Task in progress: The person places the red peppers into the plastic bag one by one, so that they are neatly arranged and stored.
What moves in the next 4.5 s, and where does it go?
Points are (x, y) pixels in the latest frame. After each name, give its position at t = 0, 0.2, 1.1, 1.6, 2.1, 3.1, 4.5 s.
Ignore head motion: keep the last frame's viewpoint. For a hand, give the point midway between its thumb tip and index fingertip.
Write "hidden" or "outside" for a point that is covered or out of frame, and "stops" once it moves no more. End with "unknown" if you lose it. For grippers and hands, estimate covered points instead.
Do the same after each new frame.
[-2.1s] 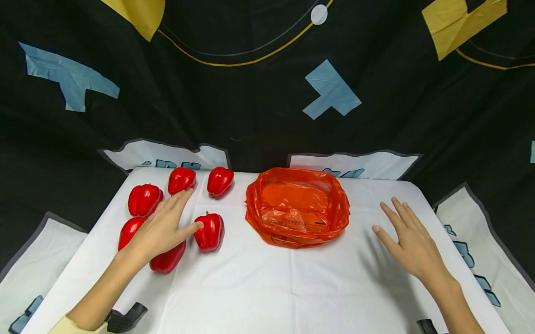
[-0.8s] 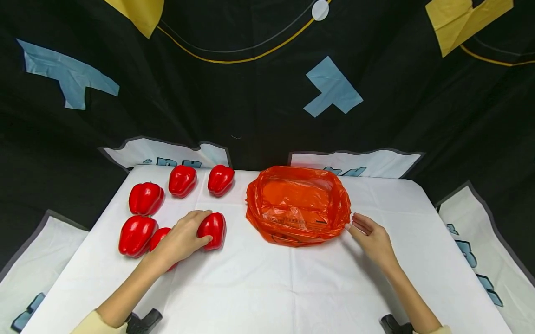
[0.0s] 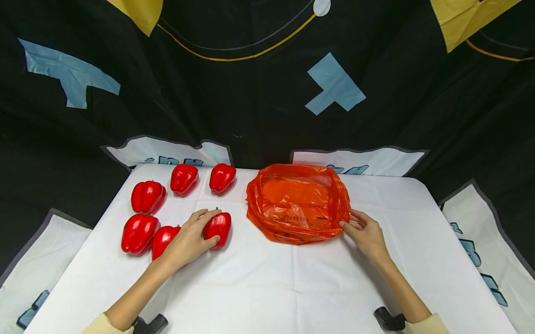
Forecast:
red bell pepper: (217, 230) (218, 229) (262, 204) (290, 199) (304, 191) (319, 190) (319, 191)
left hand: (213, 224) (213, 223) (252, 197) (280, 190) (295, 183) (312, 182) (309, 182)

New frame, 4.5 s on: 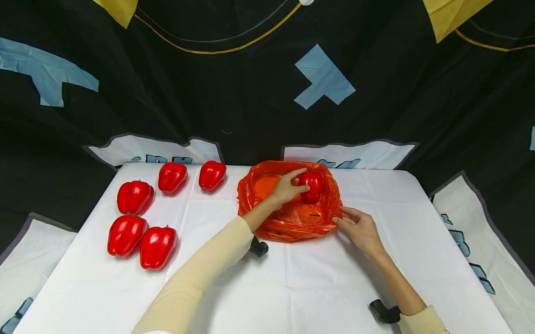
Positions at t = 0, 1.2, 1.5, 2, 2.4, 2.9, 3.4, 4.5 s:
left hand: (301, 177) (242, 194) (216, 197) (172, 210) (145, 225) (147, 236) (152, 241) (166, 241)

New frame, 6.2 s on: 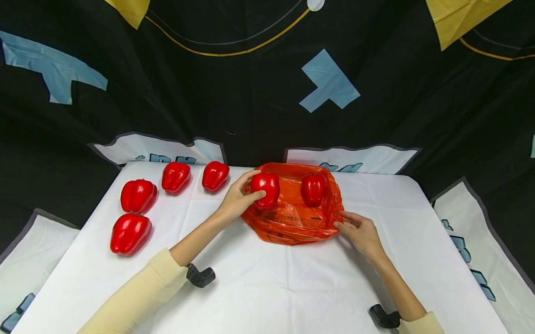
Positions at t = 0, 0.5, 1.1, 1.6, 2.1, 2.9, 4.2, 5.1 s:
red bell pepper: (265, 190) (285, 188) (289, 185) stops
left hand: (256, 182) (276, 179) (283, 175) (285, 176) (285, 176) (276, 174) (204, 165) (214, 170)

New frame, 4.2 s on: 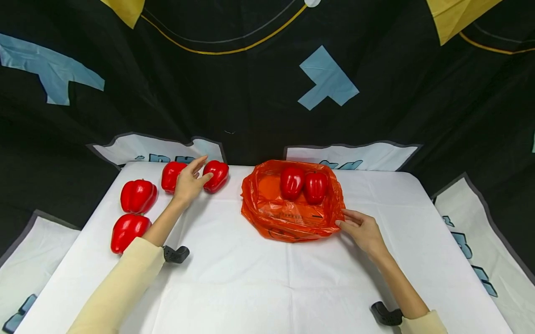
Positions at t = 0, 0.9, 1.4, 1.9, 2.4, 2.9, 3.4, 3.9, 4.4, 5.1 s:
red bell pepper: (216, 175) (220, 176) (221, 175) (246, 170) (269, 175) (269, 179) stops
left hand: (204, 165) (213, 170) (214, 168) (238, 162) (259, 169) (261, 172) (261, 174) (260, 174) (251, 169) (208, 169)

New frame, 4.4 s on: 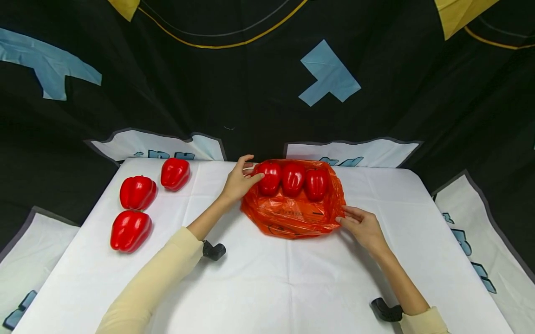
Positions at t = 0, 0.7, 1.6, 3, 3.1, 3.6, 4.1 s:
red bell pepper: (130, 231) (130, 231) (130, 231) (131, 232) (131, 232) (134, 232) (170, 216)
left hand: (252, 165) (208, 165) (113, 203) (123, 218) (123, 217) (128, 220) (160, 206)

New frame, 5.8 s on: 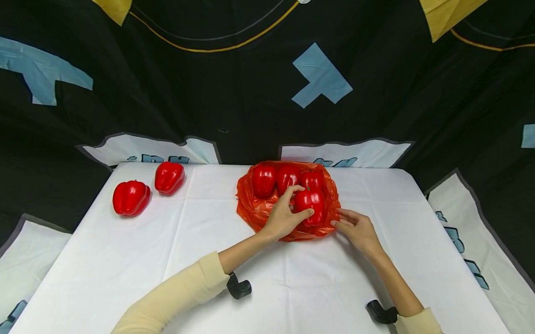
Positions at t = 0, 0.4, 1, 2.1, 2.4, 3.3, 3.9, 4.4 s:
left hand: (302, 199) (306, 205) (307, 206) (301, 199) (290, 191) (193, 160) (144, 165) (130, 174)

